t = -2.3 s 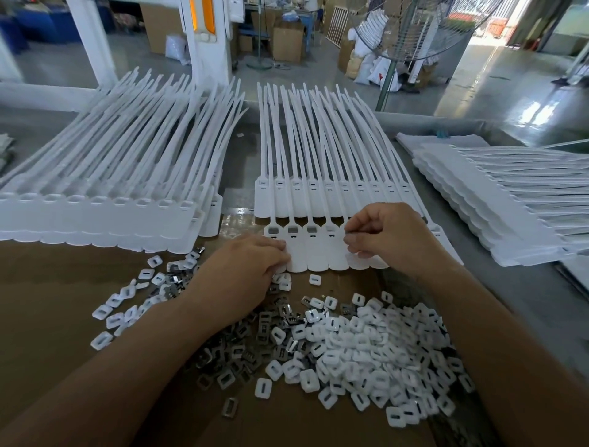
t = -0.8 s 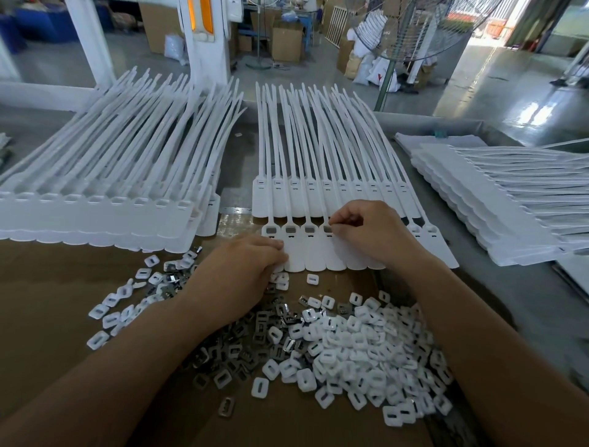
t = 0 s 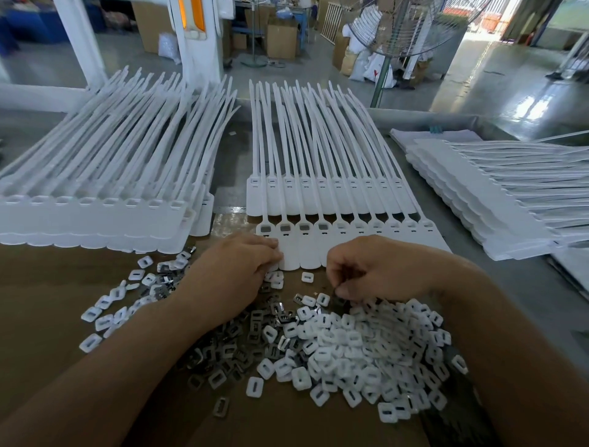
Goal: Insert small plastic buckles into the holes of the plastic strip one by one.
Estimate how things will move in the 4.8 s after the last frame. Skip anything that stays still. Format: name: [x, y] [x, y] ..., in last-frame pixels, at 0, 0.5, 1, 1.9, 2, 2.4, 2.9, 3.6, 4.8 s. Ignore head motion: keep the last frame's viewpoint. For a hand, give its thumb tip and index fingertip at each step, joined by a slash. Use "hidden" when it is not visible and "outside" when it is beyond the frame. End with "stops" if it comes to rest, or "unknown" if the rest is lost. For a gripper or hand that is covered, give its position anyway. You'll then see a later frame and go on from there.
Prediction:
small metal buckle insert: [335, 292] [324, 282] [331, 245] [338, 224] stops
small metal buckle insert: hidden hidden hidden hidden hidden hidden [336, 294] [348, 232] [356, 226]
right hand: [331, 295]/[336, 294] [320, 285]/[316, 283] [328, 244]/[325, 243] [337, 217]/[332, 219] [337, 218]/[333, 218] [340, 218]/[336, 220] [333, 296]/[326, 289] [343, 235]/[344, 230] [353, 216]/[353, 217]

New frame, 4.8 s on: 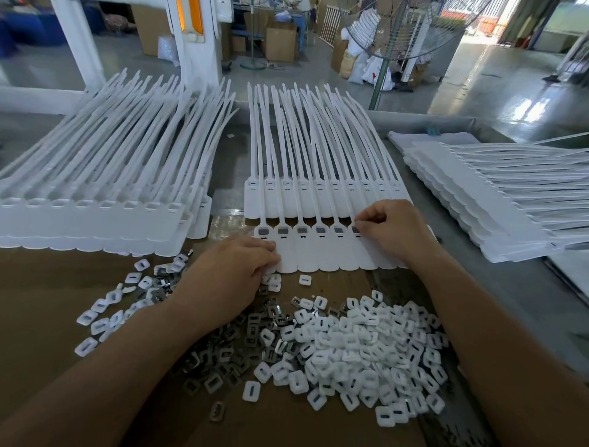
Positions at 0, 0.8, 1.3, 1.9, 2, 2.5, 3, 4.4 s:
small metal buckle insert: hidden hidden hidden [349, 306] [345, 299] [367, 220] [374, 225] [373, 229]
right hand: [352, 218]/[352, 219] [359, 226]/[355, 222] [330, 299]/[324, 292] [340, 307]/[340, 301] [338, 300]/[342, 295] [364, 220]/[361, 216] [373, 221]/[369, 224] [370, 223]/[371, 222]

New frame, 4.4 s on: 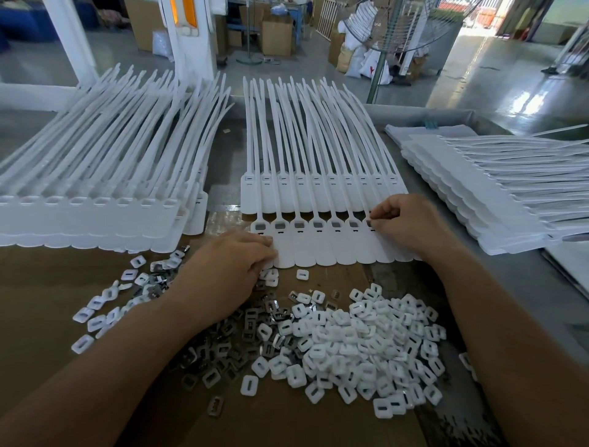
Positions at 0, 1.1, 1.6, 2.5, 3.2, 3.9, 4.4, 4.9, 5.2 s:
small metal buckle insert: hidden hidden [334, 289] [335, 287] [389, 213] [388, 222] stops
right hand: [366, 217]/[368, 216] [326, 294]/[326, 289] [331, 288]/[332, 285] [332, 285]/[333, 284] [394, 211]/[383, 208] [386, 220]/[384, 216] [402, 217]/[381, 215] [343, 247]/[336, 243] [323, 304]/[322, 298]

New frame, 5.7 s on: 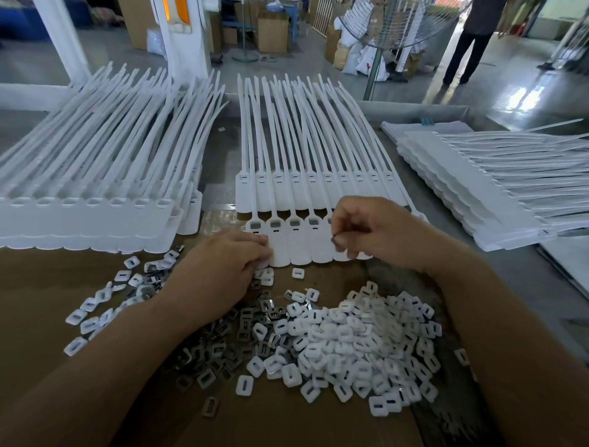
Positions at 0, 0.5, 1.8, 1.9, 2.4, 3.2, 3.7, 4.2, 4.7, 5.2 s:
small metal buckle insert: [333, 241] [401, 189] [402, 218] stops
small metal buckle insert: hidden hidden hidden hidden hidden hidden hidden [290, 299] [333, 230] [415, 211]
right hand: [332, 239]/[333, 239] [402, 182]/[397, 186] [404, 210]/[395, 214] [403, 212]/[395, 214] [397, 210]/[397, 209] [281, 291]/[273, 286] [283, 296]/[280, 295] [287, 291]/[278, 294] [330, 231]/[328, 229] [413, 207]/[408, 205]

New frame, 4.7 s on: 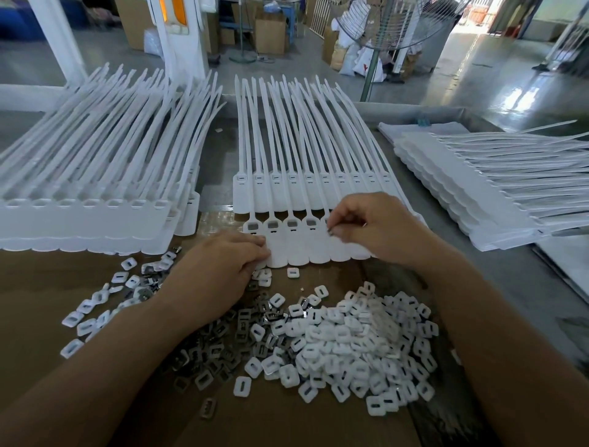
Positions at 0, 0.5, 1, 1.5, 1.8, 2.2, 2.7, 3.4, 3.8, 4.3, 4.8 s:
small metal buckle insert: [330, 231] [412, 212] [413, 218] stops
white plastic buckle: [321, 291] [321, 291] [321, 291] [321, 291] [321, 291] [321, 291] [318, 292] [300, 234] [257, 217] [252, 225] [252, 226]
left hand: [262, 252]/[276, 242] [261, 252]/[275, 240] [262, 253]/[276, 241] [262, 251]/[278, 240] [262, 252]/[278, 240] [265, 250]/[279, 239] [264, 251]/[278, 242] [261, 257]/[275, 251] [261, 258]/[272, 251] [249, 271]/[263, 270] [252, 262]/[267, 256]
right hand: [328, 231]/[325, 230] [409, 207]/[405, 206] [412, 217]/[409, 215] [414, 211]/[409, 210] [418, 207]/[407, 204] [329, 267]/[324, 263] [308, 294]/[312, 291] [296, 236]/[292, 235] [256, 213]/[248, 214] [253, 224]/[243, 219] [256, 219]/[247, 216]

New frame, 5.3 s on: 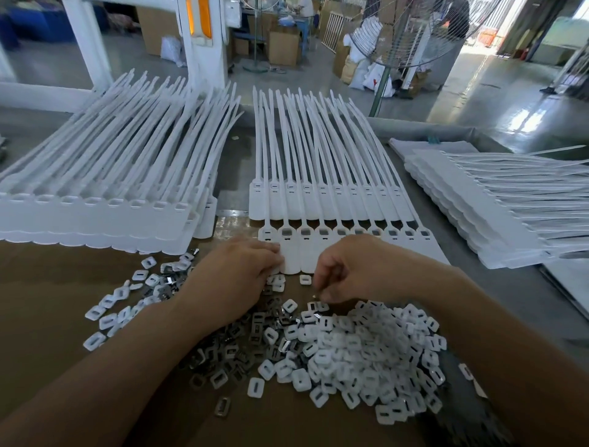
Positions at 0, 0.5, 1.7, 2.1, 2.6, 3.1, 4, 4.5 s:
white plastic buckle: hidden [350, 311] [295, 223] [288, 219] [287, 231] stops
right hand: [310, 298]/[311, 295] [345, 320]/[338, 307] [293, 217]/[291, 221] [291, 213]/[287, 212] [291, 223]/[292, 229] [286, 225]/[282, 223] [294, 251]/[296, 248] [316, 302]/[318, 292]

